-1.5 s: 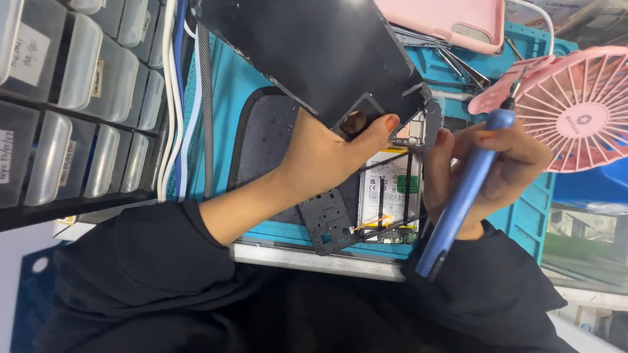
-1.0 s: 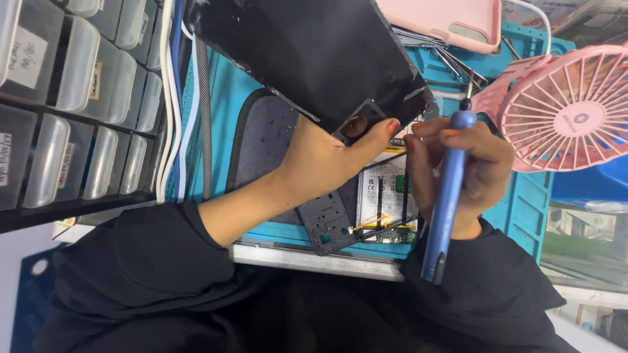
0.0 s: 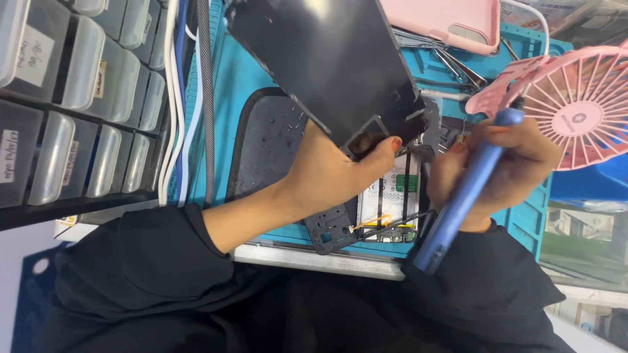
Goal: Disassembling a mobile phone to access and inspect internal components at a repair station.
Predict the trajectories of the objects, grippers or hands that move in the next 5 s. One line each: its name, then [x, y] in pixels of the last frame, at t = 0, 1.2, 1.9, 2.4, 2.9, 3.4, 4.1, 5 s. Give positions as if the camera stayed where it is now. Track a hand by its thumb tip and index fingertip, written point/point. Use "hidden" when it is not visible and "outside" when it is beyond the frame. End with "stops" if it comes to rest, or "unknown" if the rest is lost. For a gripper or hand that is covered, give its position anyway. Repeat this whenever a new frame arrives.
black phone back cover: [329, 67] [329, 51] [333, 53] [356, 70] [425, 133] [428, 111] [429, 105] [363, 57]
blue pen-shaped electric tool: [467, 189] [545, 165] [544, 166] [471, 181] [473, 189] [474, 189] [471, 189] [520, 173]
left hand: [394, 139]/[366, 155] [394, 118]/[385, 136] [396, 130]/[360, 148] [398, 147]/[398, 151] [394, 155]/[418, 132] [395, 158]/[398, 136] [396, 160]/[395, 140] [391, 153]/[357, 167]
right hand: [467, 153]/[494, 144] [519, 113]/[503, 125] [503, 121]/[487, 132] [411, 135]/[453, 121] [420, 138]/[460, 130] [428, 136]/[459, 132] [425, 136]/[460, 133] [475, 102]/[526, 104]

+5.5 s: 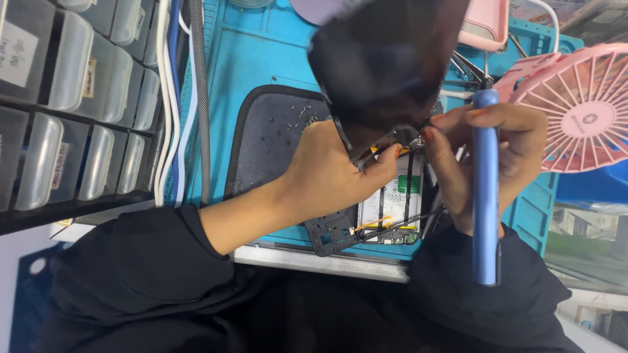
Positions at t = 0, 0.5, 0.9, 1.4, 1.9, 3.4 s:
black phone back cover: [388, 69] [405, 69] [407, 47] [387, 40] [445, 93] [334, 18]
blue pen-shaped electric tool: [486, 184] [468, 188] [454, 189] [465, 192] [414, 229] hidden
phone motherboard: [384, 116] [384, 116] [384, 116] [384, 116] [384, 116] [385, 130]
left hand: [392, 151]/[387, 160] [393, 154]/[377, 167] [385, 135]/[382, 145] [376, 123]/[358, 146] [417, 195]/[369, 203] [361, 91]/[299, 106]
right hand: [430, 128]/[481, 122] [427, 136]/[471, 127] [424, 144]/[456, 131] [425, 147]/[456, 124] [464, 107]/[489, 105] [391, 144]/[417, 116]

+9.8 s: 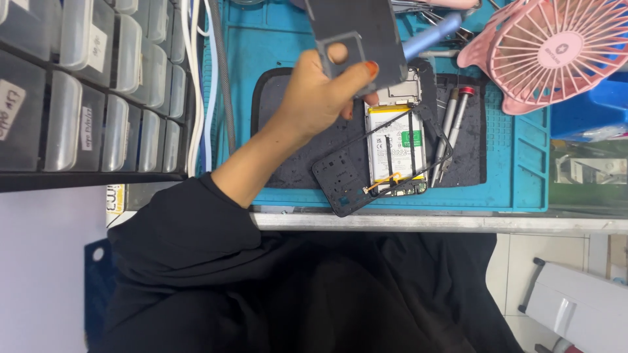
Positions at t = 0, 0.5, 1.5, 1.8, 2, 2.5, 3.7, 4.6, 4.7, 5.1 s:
black phone back cover: [351, 20] [353, 13] [377, 10] [382, 14] [382, 14] [397, 16] [393, 18] [415, 58] [409, 62] [446, 101]
blue pen-shaped electric tool: [417, 43] [417, 43] [530, 71] [521, 73] [520, 74] [486, 101] [429, 123] [456, 59] [450, 61] hidden
left hand: [375, 68]/[366, 88] [381, 71]/[355, 91] [362, 75]/[327, 78] [363, 79]/[327, 83] [366, 79]/[324, 81] [376, 96]/[378, 96] [390, 103]/[388, 91] [398, 111]/[379, 104] [399, 108]/[390, 109] [407, 156]/[415, 156]

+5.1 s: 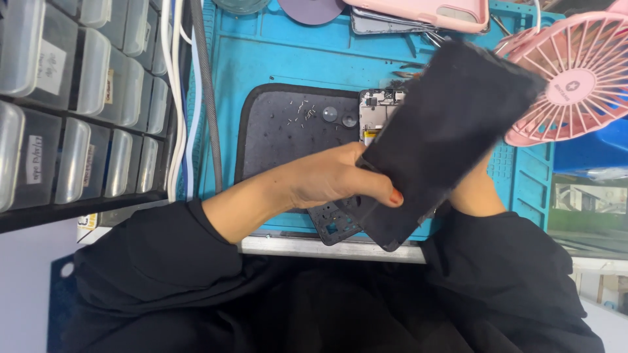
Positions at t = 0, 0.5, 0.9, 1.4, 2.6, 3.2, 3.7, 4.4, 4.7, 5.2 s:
black phone back cover: [446, 142] [444, 125] [456, 140] [456, 147] [297, 37] [295, 34] [331, 131] [349, 55] [348, 42] [372, 41]
blue pen-shaped electric tool: hidden hidden hidden hidden [555, 125] [445, 63] [409, 54] [405, 73] [395, 70] [409, 78]
left hand: [400, 198]/[409, 196] [395, 194]/[406, 185] [396, 202]/[403, 189] [393, 203]/[398, 188] [291, 27]/[262, 22] [281, 34]/[276, 36] [280, 148]/[326, 98] [314, 82]/[305, 25] [324, 50]/outside [353, 86]/[343, 40]
right hand: [434, 98]/[467, 68] [444, 103]/[459, 88] [440, 120]/[442, 113] [504, 84]/[487, 84] [506, 78]/[504, 71] [453, 79]/[459, 82] [435, 93]/[441, 72] [434, 77]/[437, 96] [434, 91]/[420, 95] [399, 116]/[411, 93]

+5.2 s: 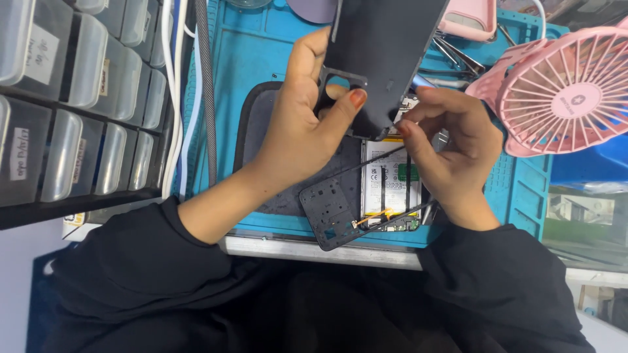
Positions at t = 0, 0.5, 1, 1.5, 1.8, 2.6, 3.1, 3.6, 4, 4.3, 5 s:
black phone back cover: [383, 44] [393, 56] [379, 57] [413, 65] [421, 65] [380, 55] [429, 68] [446, 72] [421, 63] [411, 61] [377, 54]
left hand: [362, 89]/[353, 41] [388, 128]/[378, 104] [374, 121]/[367, 118] [384, 137]/[386, 118] [385, 142]/[387, 123] [381, 120]/[374, 110] [387, 143]/[392, 126] [388, 148]/[391, 130] [380, 144]/[385, 126] [380, 134]/[376, 122] [379, 116]/[368, 110]
right hand: [406, 122]/[419, 99] [412, 119]/[411, 121] [465, 102]/[463, 103] [408, 119]/[412, 128] [425, 126]/[428, 127] [413, 128]/[415, 112] [420, 124]/[424, 134] [441, 128]/[444, 134] [536, 98]/[521, 104] [423, 129]/[441, 111] [398, 128]/[400, 132]

